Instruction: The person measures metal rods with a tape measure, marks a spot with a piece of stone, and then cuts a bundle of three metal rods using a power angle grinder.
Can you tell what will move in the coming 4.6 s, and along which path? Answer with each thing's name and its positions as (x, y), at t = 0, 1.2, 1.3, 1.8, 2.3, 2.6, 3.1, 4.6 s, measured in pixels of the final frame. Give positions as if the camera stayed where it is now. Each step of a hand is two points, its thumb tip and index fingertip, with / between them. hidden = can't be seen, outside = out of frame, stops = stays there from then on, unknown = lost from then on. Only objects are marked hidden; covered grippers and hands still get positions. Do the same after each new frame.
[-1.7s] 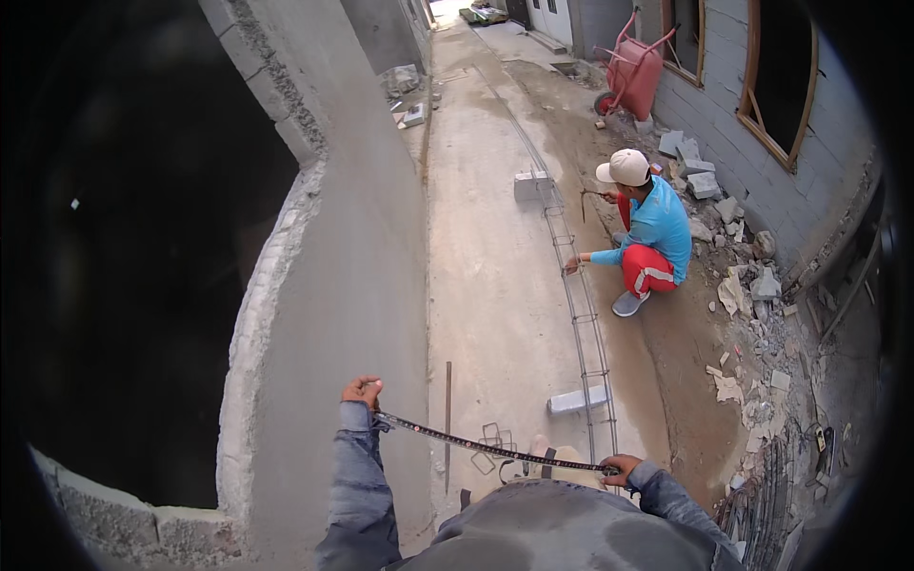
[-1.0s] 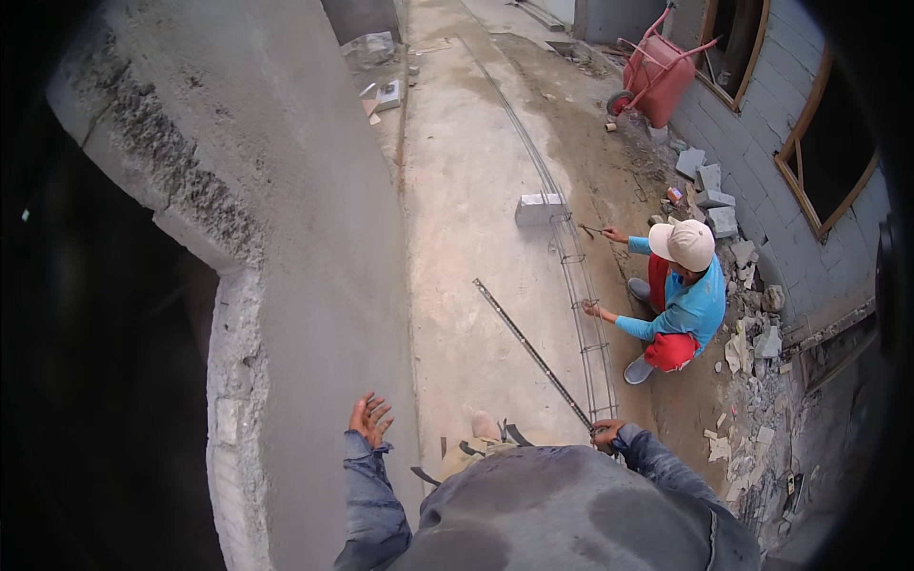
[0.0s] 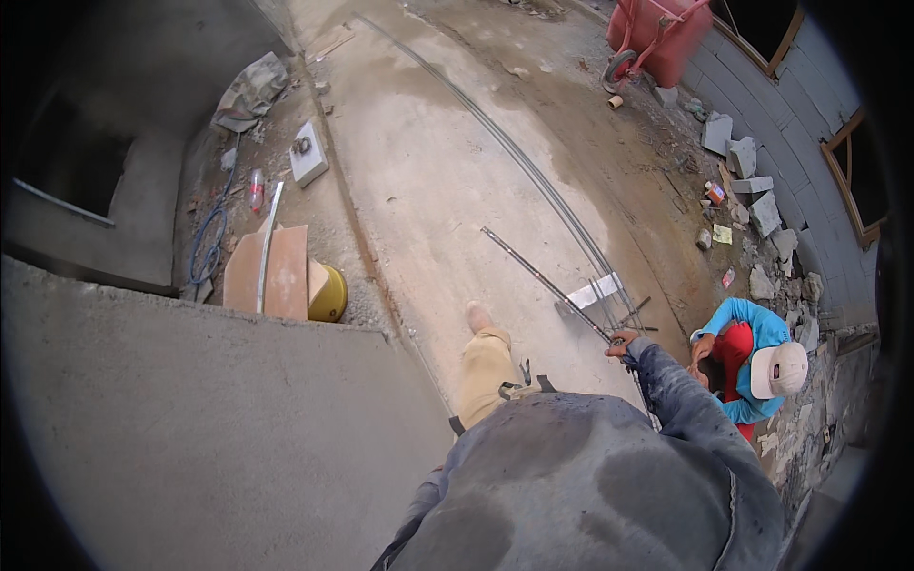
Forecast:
tape measure: (617, 343) (511, 146) (505, 140) (444, 111) (473, 153) (510, 193) stops
bundle of long metal rods: (507, 146) (507, 146) (507, 146) (507, 146) (507, 146) (507, 146) (527, 183) (528, 191)
left hand: (445, 457)/(445, 459) (398, 129)/(403, 130) (405, 121)/(412, 123) (420, 91)/(428, 94) (441, 90)/(447, 96) (512, 167)/(526, 166) (515, 180)/(527, 176) (518, 182)/(524, 184)
right hand: (607, 355)/(614, 342) (496, 147)/(515, 154) (491, 139)/(516, 150) (430, 116)/(443, 127) (460, 154)/(468, 160) (501, 195)/(512, 201) (538, 206)/(538, 217) (549, 216)/(539, 220)

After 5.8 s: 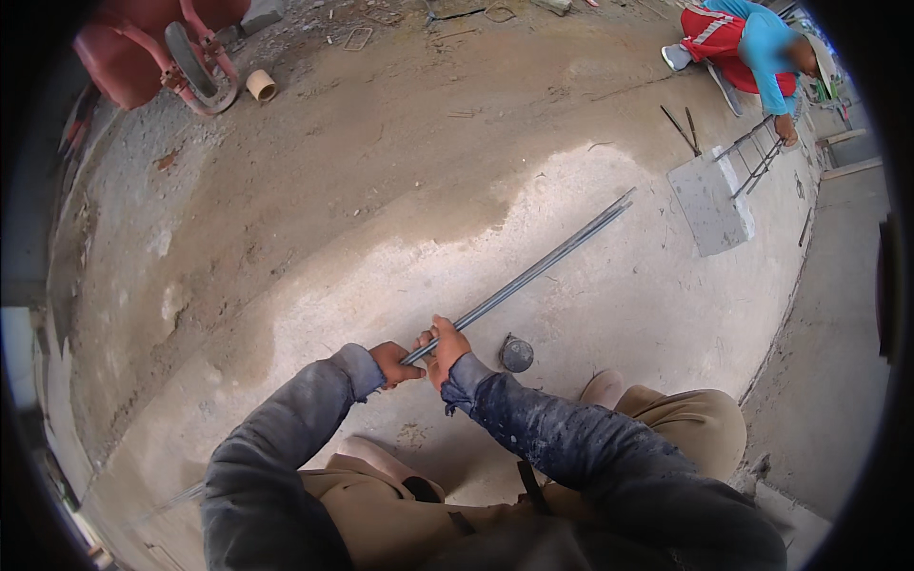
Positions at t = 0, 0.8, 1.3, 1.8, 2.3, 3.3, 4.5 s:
bundle of long metal rods: (421, 353) (496, 350) (492, 338) stops
left hand: (423, 375)/(400, 384) (409, 382)/(402, 409) (406, 382)/(400, 395) (401, 377)/(399, 394) stops
right hand: (439, 314)/(436, 330) (662, 161)/(640, 170) (645, 213)/(633, 209) (638, 213)/(640, 209) (629, 223)/(638, 213) (634, 222)/(632, 211) (630, 223)/(626, 214)

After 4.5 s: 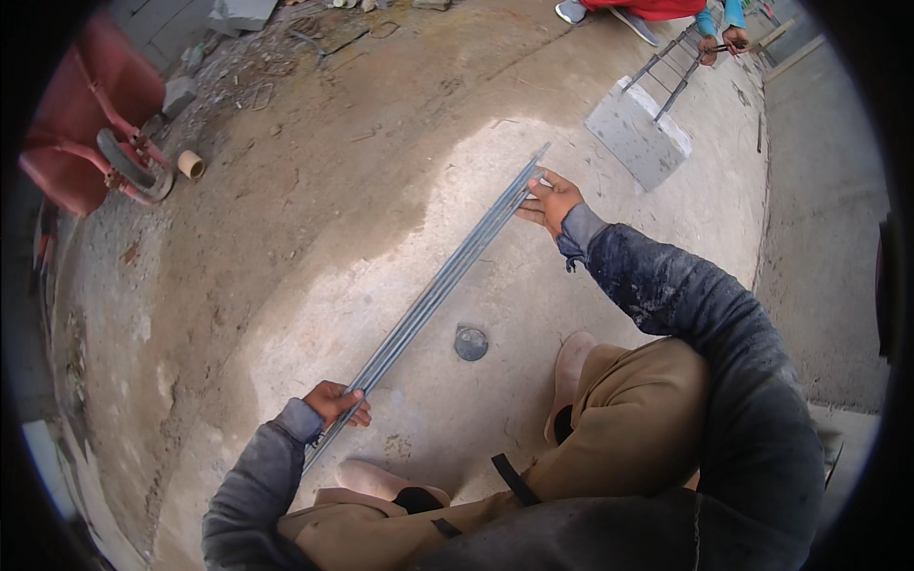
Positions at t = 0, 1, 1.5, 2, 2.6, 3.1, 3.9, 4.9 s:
bundle of long metal rods: (404, 333) (412, 324) (420, 326) (415, 328) (416, 321) (416, 329) (436, 308) (431, 313)
left hand: (361, 391)/(364, 409) (378, 374)/(381, 386) (383, 379)/(384, 394) (382, 380)/(382, 395) (386, 366)/(381, 382) (407, 358)/(388, 349) (424, 318)/(423, 309) (424, 319)/(403, 305)
right hand: (532, 181)/(531, 175) (531, 172)/(519, 177) (556, 157)/(553, 143) (547, 176)/(534, 163) (521, 191)/(513, 193) (498, 212)/(494, 218) (520, 219)/(515, 214) (521, 223)/(513, 216)

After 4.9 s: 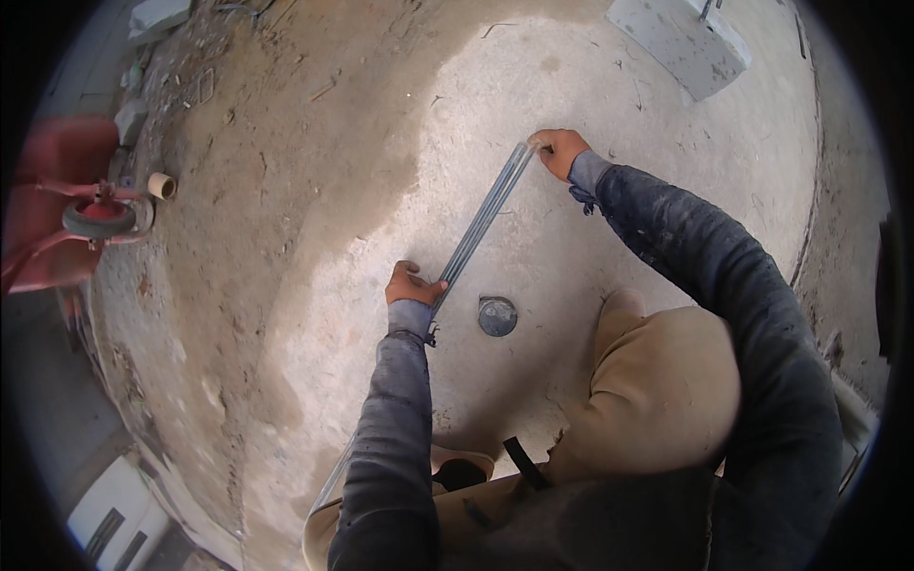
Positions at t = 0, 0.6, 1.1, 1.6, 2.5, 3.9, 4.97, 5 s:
tape measure: (497, 317) (497, 317) (510, 318) (509, 310) (476, 407) hidden (123, 118) (131, 125)
bundle of long metal rods: (451, 271) (437, 289) (366, 279) stops
left hand: (443, 285)/(418, 272) (488, 267)/(477, 221) (518, 336)/(514, 292) (514, 324)/(507, 280) (467, 410)/(458, 349) unknown
right hand: (542, 152)/(532, 143) (549, 158)/(532, 145) (548, 156)/(535, 140) (537, 189)/(532, 177) (516, 391)/(459, 344) unknown

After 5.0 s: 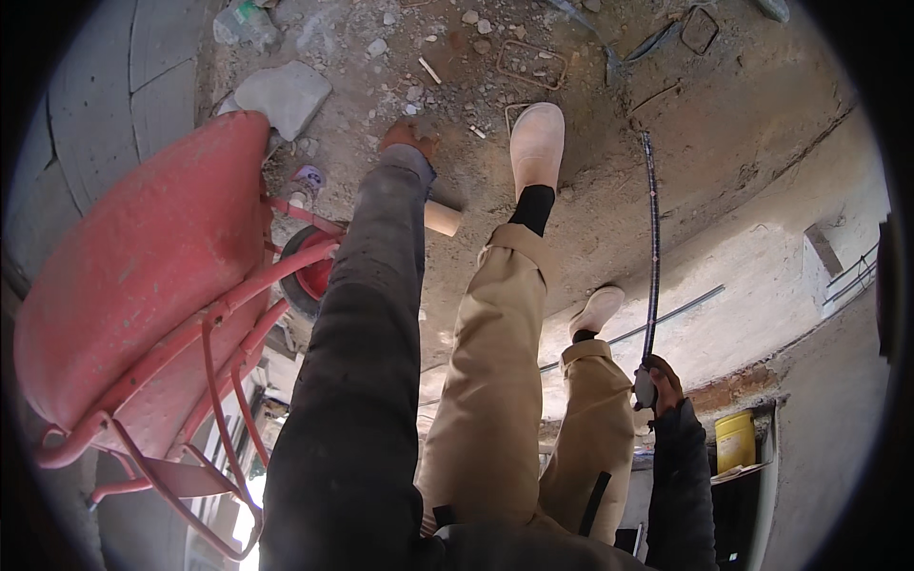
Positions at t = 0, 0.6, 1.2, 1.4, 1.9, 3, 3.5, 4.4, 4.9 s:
tape measure: (646, 385) (564, 379) (648, 382) (646, 382) (647, 372) (608, 364) (543, 394) (480, 437) (459, 437)
small piece of stone: hidden (399, 123) (521, 328) (525, 415) (515, 399) (520, 359) hidden hidden hidden
left hand: (424, 138)/(411, 122) (407, 130)/(400, 118) (521, 334)/(527, 325) (525, 416)/(530, 408) (516, 402)/(518, 393) (516, 366)/(517, 356) (563, 395)/(556, 398) (478, 400)/(477, 394) (461, 428)/(452, 415)
right hand: (654, 369)/(646, 359) (578, 366)/(572, 357) (659, 373)/(647, 374) (659, 373)/(647, 374) (659, 365)/(648, 365) (614, 362)/(605, 356) (543, 397)/(540, 390) (477, 439)/(482, 433) (456, 437)/(462, 432)

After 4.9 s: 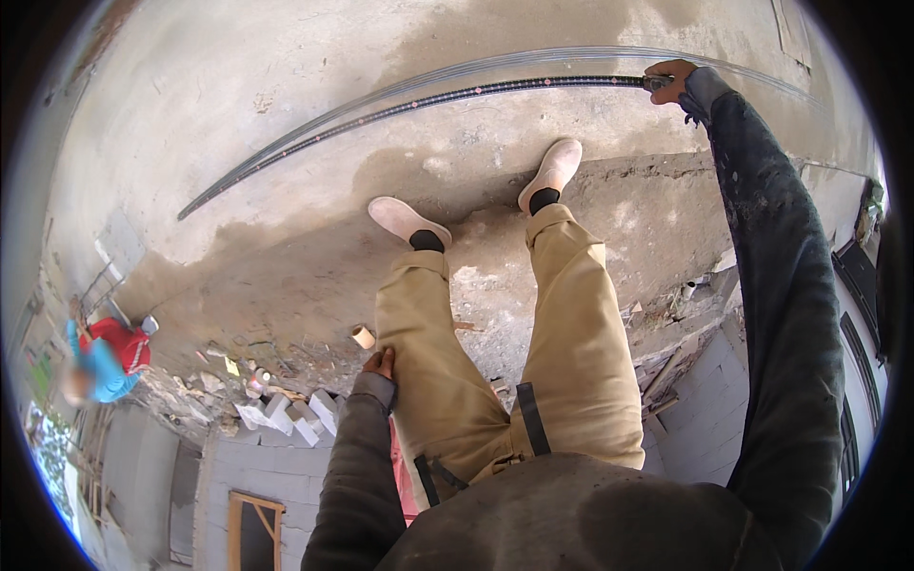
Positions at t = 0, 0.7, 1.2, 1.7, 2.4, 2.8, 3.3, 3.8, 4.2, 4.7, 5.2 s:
tape measure: (658, 83) (705, 87) (731, 89) (735, 87) (737, 80) (717, 76) stops
small piece of stone: hidden hidden hidden hidden hidden hidden hidden hidden (685, 171) (697, 90) (699, 65)
left hand: (390, 351)/(391, 356) (442, 347)/(442, 355) (504, 309)/(499, 324) (637, 245)/(626, 249) (674, 226)/(669, 231) (685, 242)/(683, 245) (691, 241)/(691, 243) (692, 235)/(691, 241) (685, 172)/(687, 171) (697, 91)/(696, 86) (699, 66)/(702, 64)
right hand: (655, 100)/(650, 74) (703, 101)/(696, 77) (729, 103)/(722, 80) (734, 97)/(727, 77) (737, 90)/(730, 73) (716, 84)/(710, 69) (711, 80)/(707, 67) (711, 79)/(710, 69) stops

